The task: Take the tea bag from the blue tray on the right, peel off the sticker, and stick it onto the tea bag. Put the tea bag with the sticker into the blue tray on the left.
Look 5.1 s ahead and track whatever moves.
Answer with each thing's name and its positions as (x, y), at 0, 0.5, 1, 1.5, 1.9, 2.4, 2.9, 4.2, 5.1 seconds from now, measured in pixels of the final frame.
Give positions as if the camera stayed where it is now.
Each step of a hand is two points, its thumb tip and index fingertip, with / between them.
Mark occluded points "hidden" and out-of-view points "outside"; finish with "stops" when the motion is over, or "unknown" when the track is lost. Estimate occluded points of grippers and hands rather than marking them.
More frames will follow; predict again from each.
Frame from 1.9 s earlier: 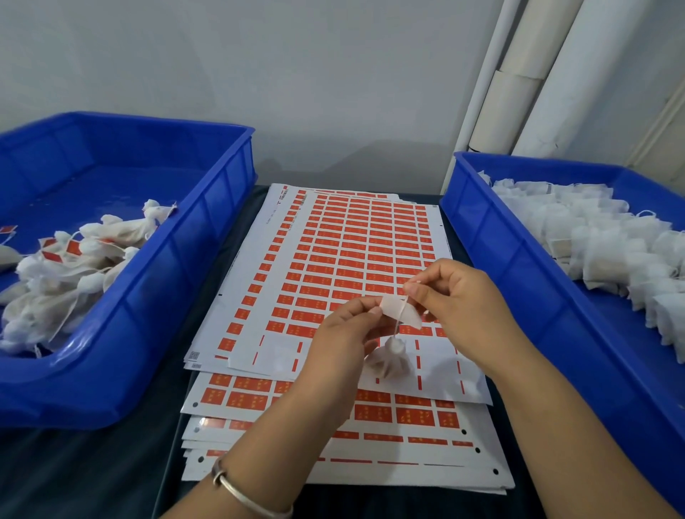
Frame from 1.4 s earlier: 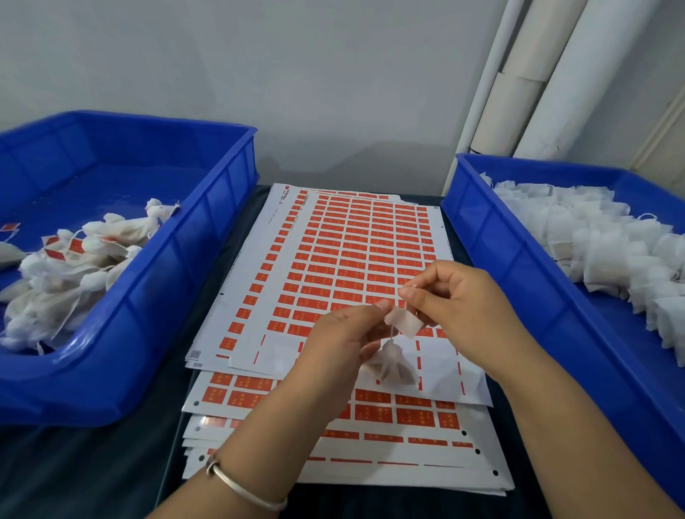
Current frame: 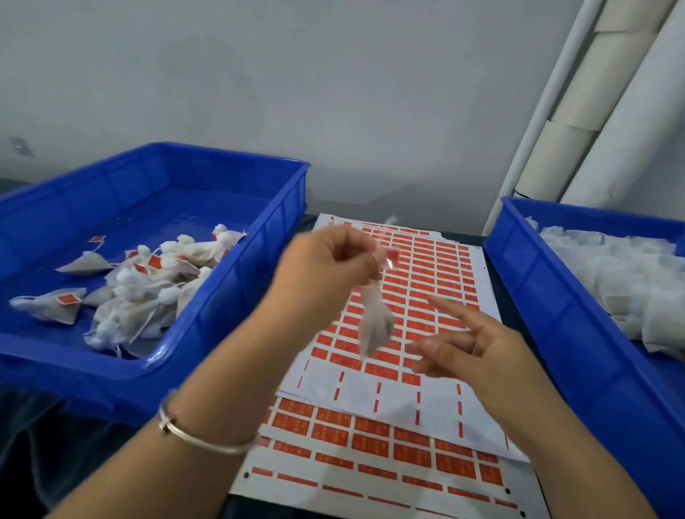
white drawstring tea bag: (375, 324) (199, 219) hidden hidden hidden hidden hidden hidden hidden
white drawstring tea bag: hidden hidden hidden hidden hidden (593, 204) (419, 381) (448, 392) (430, 407)
red sticker with white back: (390, 257) (213, 172) hidden hidden hidden hidden hidden hidden hidden
left hand: (389, 254)/(389, 258) (215, 180)/(209, 194) (401, 285)/(398, 289) (482, 390)/(464, 344) (484, 390)/(464, 346) (475, 335)/(474, 316) (401, 358)/(403, 360) (359, 318)/(356, 322) (434, 363)/(448, 374)
right hand: (423, 336)/(430, 294) (378, 361)/(376, 331) (430, 330)/(430, 339) (641, 272)/(628, 270) (558, 247)/(557, 244) (613, 169)/(604, 171) (429, 343)/(423, 348) (429, 372)/(421, 363) (400, 378)/(401, 356)

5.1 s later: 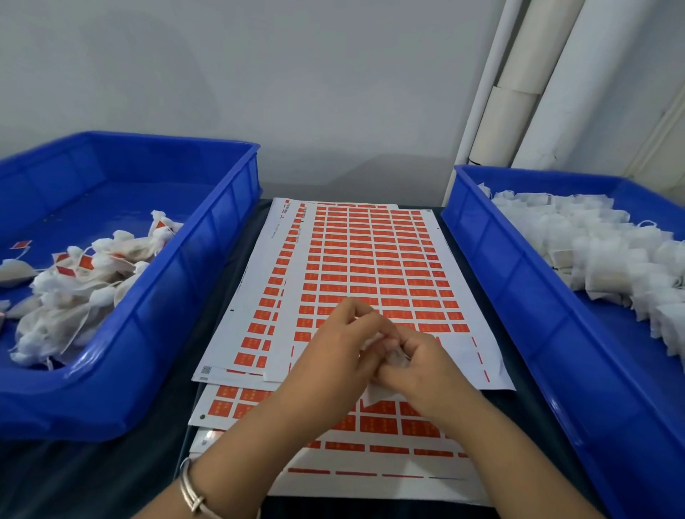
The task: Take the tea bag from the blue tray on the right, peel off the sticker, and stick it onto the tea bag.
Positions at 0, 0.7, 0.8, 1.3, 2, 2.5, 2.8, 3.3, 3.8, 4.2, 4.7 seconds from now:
white drawstring tea bag: (386, 377) (386, 357) (389, 356) (384, 358) (402, 378) (403, 393) (407, 401) (440, 393) (463, 402) (461, 389) (455, 385)
left hand: (390, 333)/(401, 342) (367, 314)/(376, 321) (368, 314)/(376, 322) (368, 314)/(370, 318) (389, 348)/(402, 342) (375, 354)/(375, 349) (347, 302)/(349, 287) (403, 298)/(402, 298) (405, 349)/(385, 315) (404, 353)/(386, 317) (396, 336)/(385, 336)
right hand: (357, 352)/(353, 330) (362, 348)/(371, 323) (363, 347)/(373, 322) (371, 343)/(365, 338) (378, 360)/(368, 348) (379, 369)/(374, 376) (378, 384)/(374, 357) (437, 322)/(416, 326) (422, 327)/(422, 329) (402, 363)/(403, 320) (400, 346)/(398, 328)

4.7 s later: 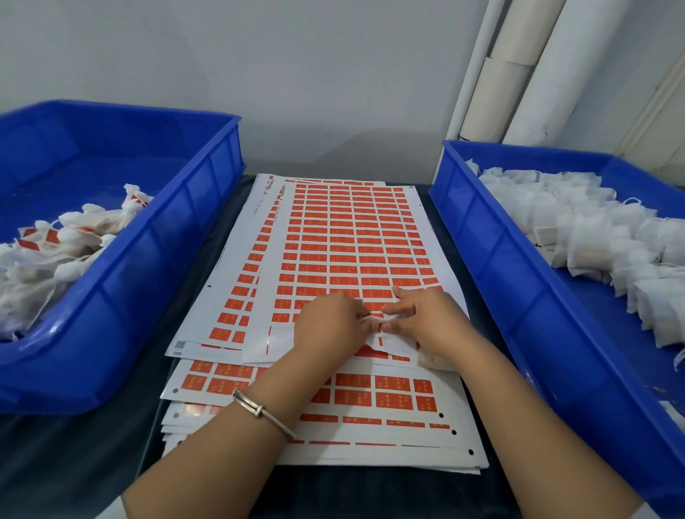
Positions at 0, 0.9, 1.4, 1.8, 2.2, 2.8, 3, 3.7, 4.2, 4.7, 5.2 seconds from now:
white drawstring tea bag: (433, 360) (429, 361) (426, 362) (432, 357) (433, 355) (435, 356) (415, 346) (380, 340) (385, 342) (391, 340) (392, 338)
red sticker with white back: (372, 320) (385, 317) (341, 288) (325, 275) (330, 290) (336, 298) (346, 290) (381, 292) (398, 296) (407, 295) (406, 291)
left hand: (376, 312)/(366, 312) (383, 301)/(374, 309) (334, 267)/(339, 273) (310, 258)/(321, 267) (314, 270)/(324, 276) (326, 292)/(330, 288) (342, 287)/(346, 285) (365, 288)/(378, 290) (383, 313)/(395, 298) (400, 293)/(408, 300) (404, 298)/(411, 300)
right hand: (380, 322)/(380, 304) (378, 314)/(377, 307) (384, 311)/(388, 291) (401, 287)/(399, 295) (423, 322)/(402, 310) (412, 309)/(404, 307) (404, 291)/(393, 282) (376, 280)/(372, 274) (384, 274)/(384, 274) (386, 273)/(382, 276) (385, 267)/(383, 264)

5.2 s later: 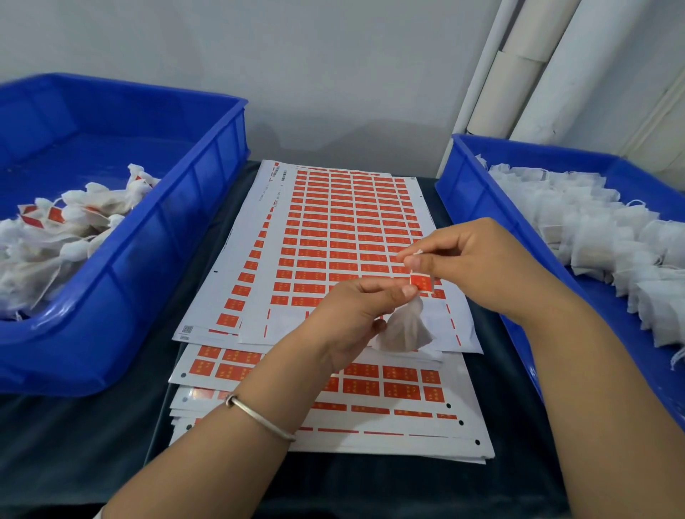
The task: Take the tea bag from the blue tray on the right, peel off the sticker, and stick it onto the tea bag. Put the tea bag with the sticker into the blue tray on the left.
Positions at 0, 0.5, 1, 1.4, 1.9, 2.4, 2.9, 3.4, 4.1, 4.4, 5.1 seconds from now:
white drawstring tea bag: (406, 329) (384, 318) (350, 288) (131, 138) hidden hidden hidden hidden (100, 242) stops
white drawstring tea bag: hidden hidden hidden hidden hidden hidden hidden (550, 140) (346, 348) (327, 355) (332, 346)
red sticker with white back: (422, 282) (402, 272) (364, 232) (131, 36) (137, 134) (142, 205) stops
left hand: (419, 290)/(425, 292) (401, 273)/(406, 275) (352, 224)/(357, 228) (103, 40)/(99, 36) (213, 188)/(214, 197) (419, 326)/(408, 291) (416, 334)/(404, 294) (420, 313)/(409, 277) (363, 305)/(364, 298) (353, 323)/(347, 300) (356, 303)/(358, 308)
right hand: (402, 257)/(401, 255) (398, 267)/(406, 217) (366, 241)/(383, 194) (315, 266)/(310, 259) (316, 273)/(309, 265) (590, 184)/(575, 183) (519, 197)/(529, 184) (568, 120)/(576, 104) (349, 311)/(351, 308) (349, 320)/(347, 321) (373, 293)/(357, 311)

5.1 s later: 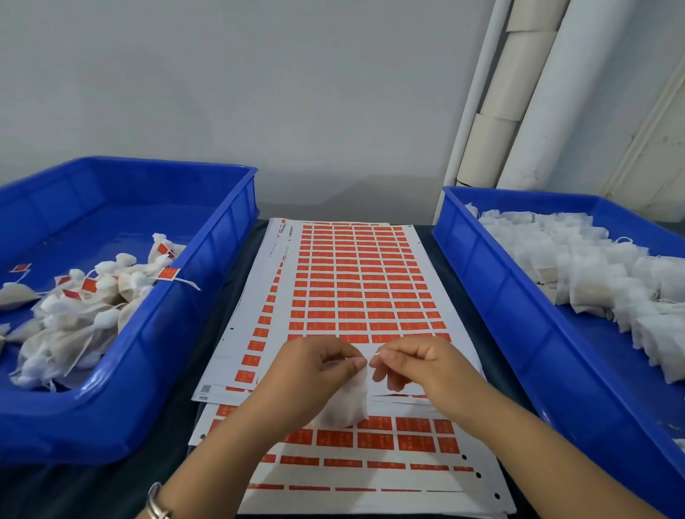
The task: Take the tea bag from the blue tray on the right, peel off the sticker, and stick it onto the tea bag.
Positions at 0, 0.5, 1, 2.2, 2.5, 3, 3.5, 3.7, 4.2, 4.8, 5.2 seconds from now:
white drawstring tea bag: (345, 400) (349, 401) (351, 385) (381, 367) (377, 399) (366, 409) (360, 402) (359, 401) (358, 402) (359, 400) (391, 354)
left hand: (366, 356)/(367, 361) (356, 351)/(365, 358) (325, 319)/(333, 325) (374, 369)/(377, 375) (367, 351)/(374, 361) (356, 347)/(363, 358) (346, 337)/(351, 346) (344, 336)/(349, 345) (340, 334)/(345, 343) (341, 331)/(344, 341) (335, 315)/(338, 313)
right hand: (381, 346)/(367, 365) (395, 306)/(369, 307) (344, 368)/(332, 388) (358, 349)/(351, 345) (350, 370)/(340, 386) (338, 382)/(328, 400) (333, 374)/(323, 393) (331, 376)/(321, 395) (330, 374)/(319, 390) (330, 374)/(322, 390) (373, 341)/(390, 335)

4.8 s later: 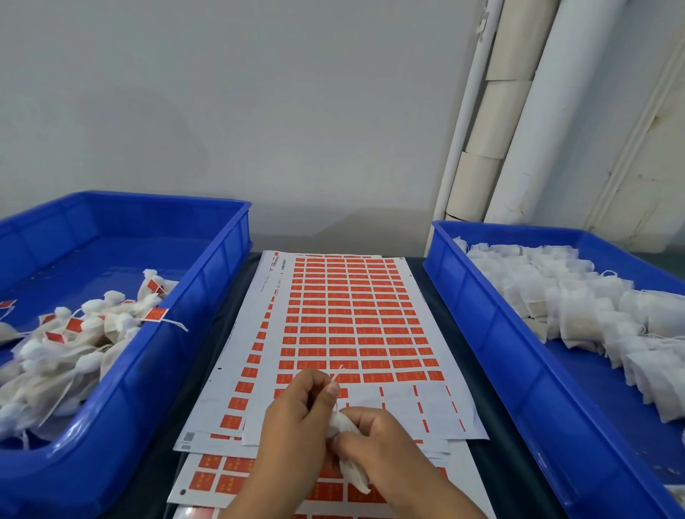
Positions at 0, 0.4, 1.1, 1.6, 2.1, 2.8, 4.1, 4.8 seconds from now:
white drawstring tea bag: (349, 449) (382, 398) hidden hidden hidden hidden hidden hidden
left hand: (330, 374)/(333, 384) (324, 359)/(327, 355) unknown
right hand: (319, 421)/(310, 440) (363, 383)/(381, 377) unknown

